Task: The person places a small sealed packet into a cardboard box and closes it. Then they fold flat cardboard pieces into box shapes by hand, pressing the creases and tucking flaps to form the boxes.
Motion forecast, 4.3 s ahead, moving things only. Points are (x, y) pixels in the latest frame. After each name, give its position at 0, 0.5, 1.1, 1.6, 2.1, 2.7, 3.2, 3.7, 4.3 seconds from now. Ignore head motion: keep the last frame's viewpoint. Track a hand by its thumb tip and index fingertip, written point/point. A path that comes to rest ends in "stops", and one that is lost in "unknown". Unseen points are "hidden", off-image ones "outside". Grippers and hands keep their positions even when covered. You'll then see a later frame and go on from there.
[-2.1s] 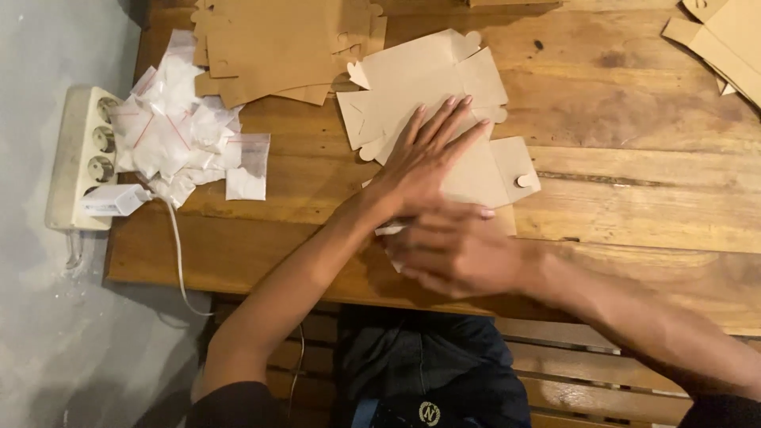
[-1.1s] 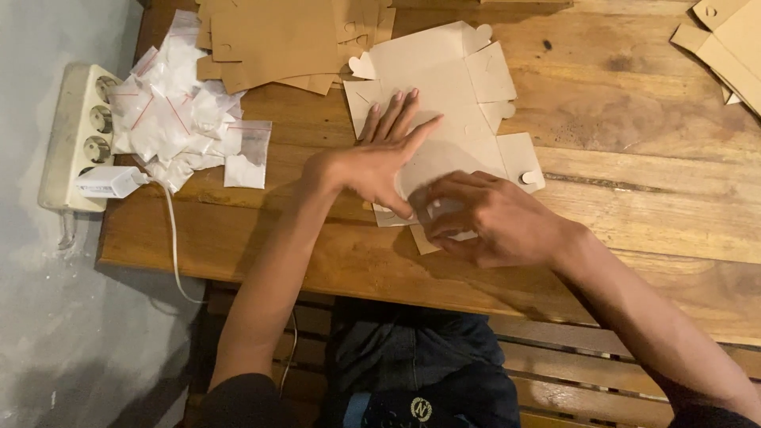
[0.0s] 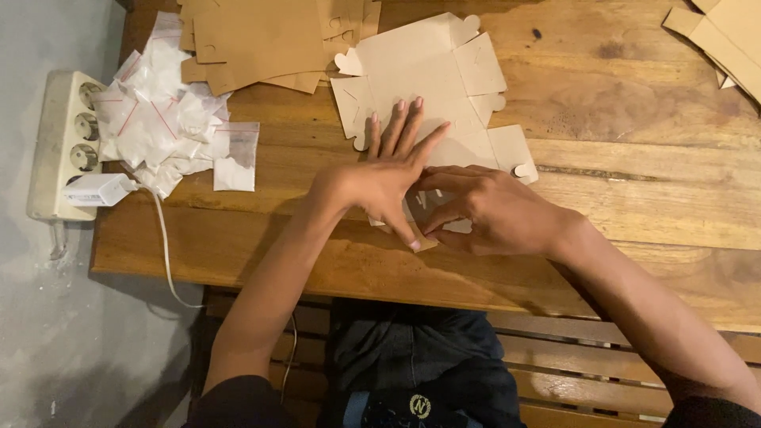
left hand: (420, 261)/(444, 121) (413, 235)/(411, 91) (419, 251)/(428, 104) (418, 243)/(422, 97) (410, 236)/(412, 90) (419, 247)/(427, 101) (411, 234)/(415, 90) (420, 255)/(440, 111) (411, 226)/(409, 85)
right hand: (443, 234)/(436, 235) (470, 229)/(420, 231) (458, 230)/(420, 230) (463, 227)/(417, 231) (446, 238)/(424, 236) (464, 228)/(421, 233) (449, 235)/(424, 238) (460, 235)/(423, 233) (446, 235)/(427, 239)

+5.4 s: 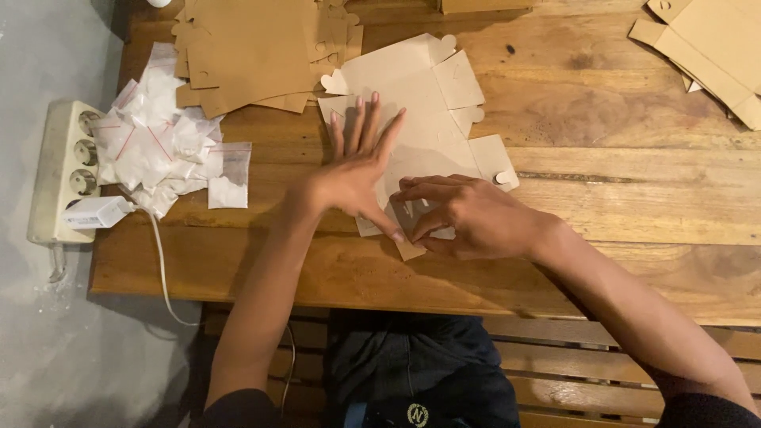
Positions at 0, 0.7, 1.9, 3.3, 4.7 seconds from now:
flat die-cut cardboard box blank with pale inner side: (411, 139) (411, 140) (415, 148) (418, 141) (489, 137)
left hand: (401, 246)/(401, 107) (408, 258)/(414, 120) (393, 259)/(393, 248) (397, 232)/(397, 213) (451, 209)/(436, 206)
right hand: (432, 239)/(411, 243) (438, 236)/(419, 232) (522, 215)/(507, 214) (484, 207)/(478, 207) (462, 225)/(461, 95)

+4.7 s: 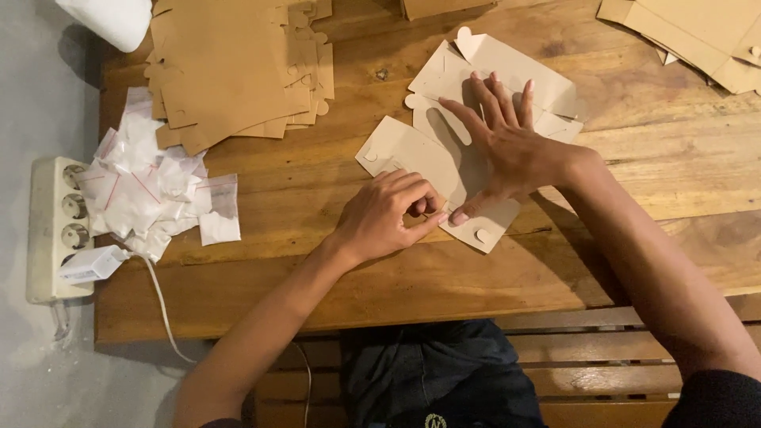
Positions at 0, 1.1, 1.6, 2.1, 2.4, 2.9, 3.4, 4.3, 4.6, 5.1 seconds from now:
right hand: (457, 228)/(438, 99) (461, 226)/(442, 90) (435, 259)/(407, 130) (465, 220)/(448, 95) (450, 237)/(425, 111) (457, 232)/(440, 93) (450, 238)/(435, 97) (465, 219)/(446, 82) (451, 242)/(418, 113) (458, 230)/(429, 107)

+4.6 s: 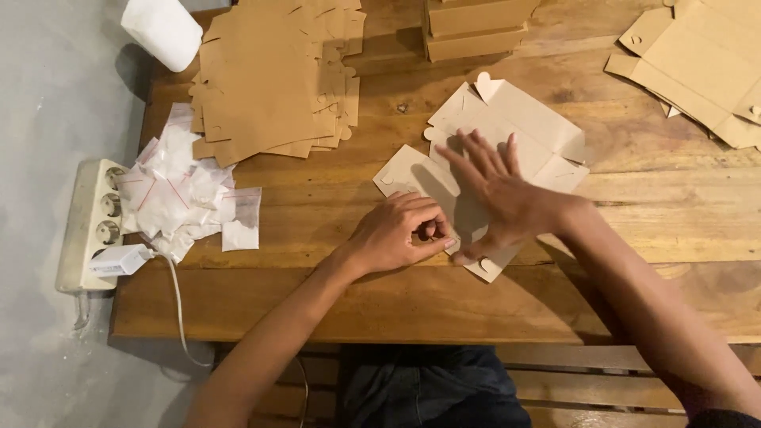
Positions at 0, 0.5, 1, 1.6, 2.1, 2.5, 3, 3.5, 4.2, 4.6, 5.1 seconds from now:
flat die-cut cardboard box blank with pale inner side: (483, 170) (483, 170) (482, 168) (466, 164) (432, 153) (429, 152) (430, 151) stops
left hand: (452, 240)/(437, 238) (452, 237)/(438, 236) (453, 246)/(449, 226) (452, 249)/(448, 225) (452, 230)/(433, 219) (389, 188)/(393, 175) (399, 204)/(385, 186) (393, 225)/(388, 182) (399, 219)/(390, 179) (395, 231)/(391, 180) (400, 211)/(389, 179)
right hand: (457, 267)/(434, 145) (465, 257)/(445, 140) (459, 263)/(435, 149) (470, 236)/(457, 134) (436, 192)/(422, 154) (423, 191)/(414, 168) (410, 203)/(411, 165) (410, 208)/(409, 165) stops

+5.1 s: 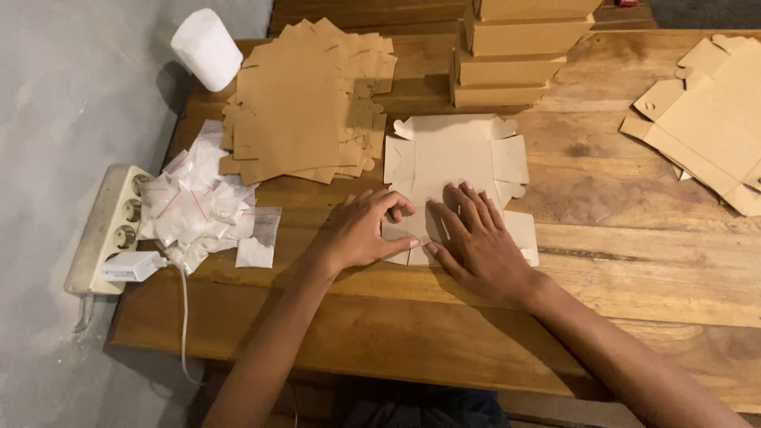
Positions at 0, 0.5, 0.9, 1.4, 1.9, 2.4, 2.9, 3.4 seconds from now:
flat die-cut cardboard box blank with pale inner side: (455, 193) (455, 194) (459, 196) (462, 199) (468, 203) stops
left hand: (416, 247)/(407, 215) (411, 254)/(405, 216) (435, 276)/(421, 240) (411, 265)/(424, 263) (450, 286)/(441, 281) (460, 288)/(506, 288) (502, 332)/(517, 297) (499, 311)/(518, 264)
right hand: (430, 247)/(429, 204) (428, 247)/(427, 205) (492, 277)/(467, 220) (505, 260)/(478, 245) (540, 223)/(539, 205) (550, 226)/(555, 236) (563, 254)/(554, 261) (550, 239)/(547, 254)

